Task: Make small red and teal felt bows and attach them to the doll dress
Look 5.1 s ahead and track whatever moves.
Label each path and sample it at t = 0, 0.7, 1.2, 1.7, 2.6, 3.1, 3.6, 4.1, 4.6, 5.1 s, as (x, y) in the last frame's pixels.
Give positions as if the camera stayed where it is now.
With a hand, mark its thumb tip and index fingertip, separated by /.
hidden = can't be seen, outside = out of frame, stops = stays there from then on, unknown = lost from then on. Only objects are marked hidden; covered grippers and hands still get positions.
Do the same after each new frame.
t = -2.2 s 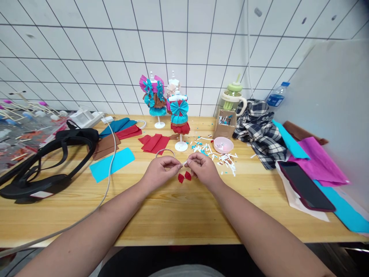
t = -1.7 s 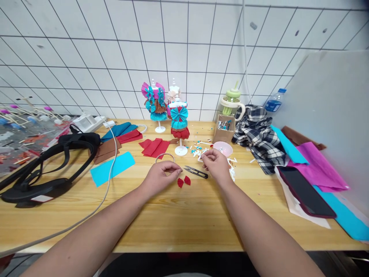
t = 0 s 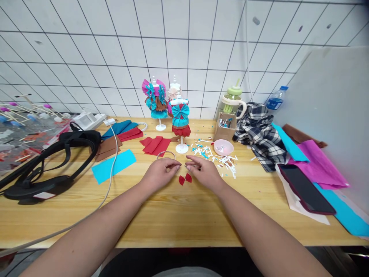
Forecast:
small red paper petal: (182, 180) (181, 172) (182, 171) (179, 164) stops
small red paper petal: (189, 178) (189, 175) (189, 174) (187, 172) (184, 166) (186, 166) (186, 168) (186, 164) stops
left hand: (179, 166)/(182, 166) (187, 177)/(183, 173) (187, 176)/(186, 178) (185, 169)/(183, 173) (183, 167)/(182, 170) (184, 168)/(183, 173) (185, 169)/(184, 174) (183, 166)/(182, 175) (179, 161)/(178, 174) (179, 163)/(178, 167)
right hand: (188, 167)/(185, 157) (187, 170)/(189, 150) (187, 168)/(191, 149) (186, 167)/(185, 167) (189, 165)/(185, 161) (185, 169)/(183, 162) (188, 166)/(187, 158) (185, 165)/(188, 160) (188, 166)/(184, 164) (184, 166)/(185, 164)

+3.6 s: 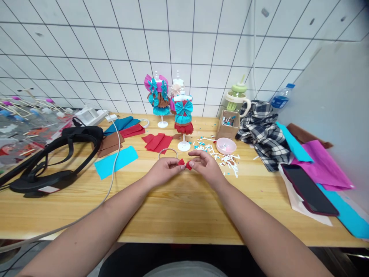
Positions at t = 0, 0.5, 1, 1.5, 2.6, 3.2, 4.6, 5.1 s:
left hand: (188, 167)/(186, 171) (185, 164)/(183, 172) (182, 159)/(179, 171) (181, 160)/(180, 165) (183, 165)/(182, 167) stops
right hand: (190, 163)/(189, 156) (187, 163)/(190, 158) (190, 164)/(186, 162) (186, 164)/(187, 161) (186, 163)/(186, 164) (187, 165)/(184, 165) (185, 166)/(182, 168) (182, 167)/(182, 163)

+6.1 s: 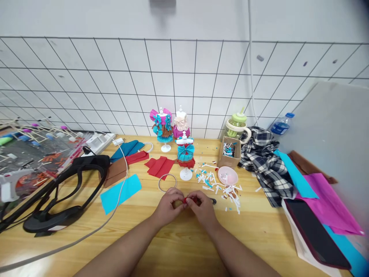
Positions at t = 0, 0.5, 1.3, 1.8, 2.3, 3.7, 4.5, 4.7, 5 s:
small red paper petal: (185, 201) (189, 189) (204, 164) (204, 163) hidden hidden hidden hidden hidden
small red paper petal: (187, 201) (189, 189) (204, 165) (204, 163) hidden hidden hidden hidden hidden
mini mannequin in teal and red dress: (186, 155) (186, 155) (190, 153) (197, 157) (198, 157) (187, 150) stops
red paper rectangle: (155, 165) (155, 165) (155, 165) (155, 165) (155, 165) (155, 165) (155, 165) (154, 165) (137, 157)
left hand: (187, 204)/(186, 204) (182, 192)/(182, 187) (190, 172)/(191, 178) (194, 182)/(194, 190) (195, 183)/(194, 191) (187, 164)/(190, 167) (149, 164)/(148, 158) (150, 164)/(147, 165) (133, 159)/(133, 160)
right hand: (188, 199)/(187, 200) (192, 188)/(193, 187) (205, 163)/(204, 163) (206, 162)/(207, 161) (204, 163)/(208, 159) (223, 157)/(227, 151) (215, 169)/(219, 161) (200, 193)/(199, 183) (203, 193)/(200, 188)

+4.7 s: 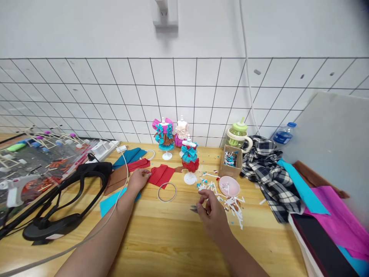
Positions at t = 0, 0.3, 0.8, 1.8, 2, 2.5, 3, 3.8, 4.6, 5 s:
red paper rectangle: (155, 173) (138, 165) (190, 212) (186, 214) stops
thin white tape roll: (167, 192) (167, 192) (167, 192) (173, 193) (183, 202) (183, 203) (186, 202) (187, 201) stops
left hand: (151, 172)/(149, 173) (135, 167)/(135, 168) (183, 225)/(190, 219) (171, 202)/(172, 205) (181, 217)/(183, 216) (184, 220)/(189, 217) (183, 217)/(191, 213) (182, 217)/(191, 212) (182, 218)/(191, 213) (184, 223)/(192, 213)
right hand: (200, 204)/(199, 193) (203, 204)/(200, 199) (207, 201)/(204, 198) (190, 219)/(187, 212) (189, 213)/(189, 198) (189, 216)/(188, 205) (189, 215)/(189, 203) (191, 214)/(191, 201) (189, 218)/(191, 203) (189, 217)/(192, 203)

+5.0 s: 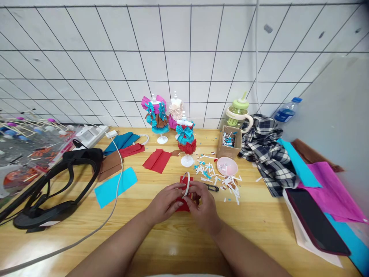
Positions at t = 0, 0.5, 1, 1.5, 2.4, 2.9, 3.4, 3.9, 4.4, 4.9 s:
thin white tape roll: (186, 184) (188, 186) (185, 184) (186, 185) (184, 187) (178, 186) (177, 187) (177, 186) (174, 180) (157, 170)
left hand: (182, 203)/(189, 194) (180, 200)/(189, 199) (178, 198)/(189, 195) (177, 197)/(181, 195) (175, 198)/(178, 202) (177, 200)/(181, 203) (178, 202)/(183, 199) (178, 199)/(182, 196) (176, 188)/(177, 192) (159, 175)/(160, 170)
right hand: (186, 198)/(189, 184) (191, 196)/(191, 185) (187, 200)/(187, 189) (194, 188)/(195, 178) (188, 196)/(184, 196) (192, 190)/(193, 181) (185, 196)/(187, 191) (189, 192)/(187, 191) (189, 192)/(187, 195) (196, 188)/(196, 192)

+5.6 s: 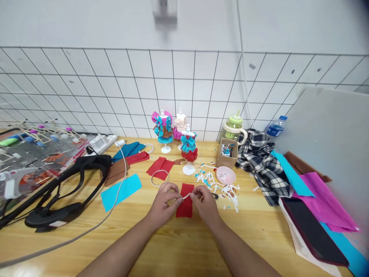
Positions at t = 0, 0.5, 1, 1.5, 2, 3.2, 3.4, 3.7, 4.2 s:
short white tape strip: (186, 196) (188, 185) (191, 188) (189, 192) (188, 191) (188, 194) (188, 193) (188, 195) (195, 194)
left hand: (182, 197)/(183, 200) (186, 190)/(191, 189) (188, 198)/(193, 191) (188, 195)/(190, 196) (183, 194)/(187, 197) (188, 197)/(190, 196) (186, 196)/(189, 197) (186, 197)/(188, 199) (188, 203)/(192, 208)
right hand: (194, 193)/(194, 194) (192, 192)/(189, 189) (194, 193)/(192, 189) (192, 196)/(189, 197) (191, 199)/(185, 196) (192, 197)/(189, 195) (191, 198)/(188, 195) (191, 198)/(190, 198) (199, 192)/(199, 193)

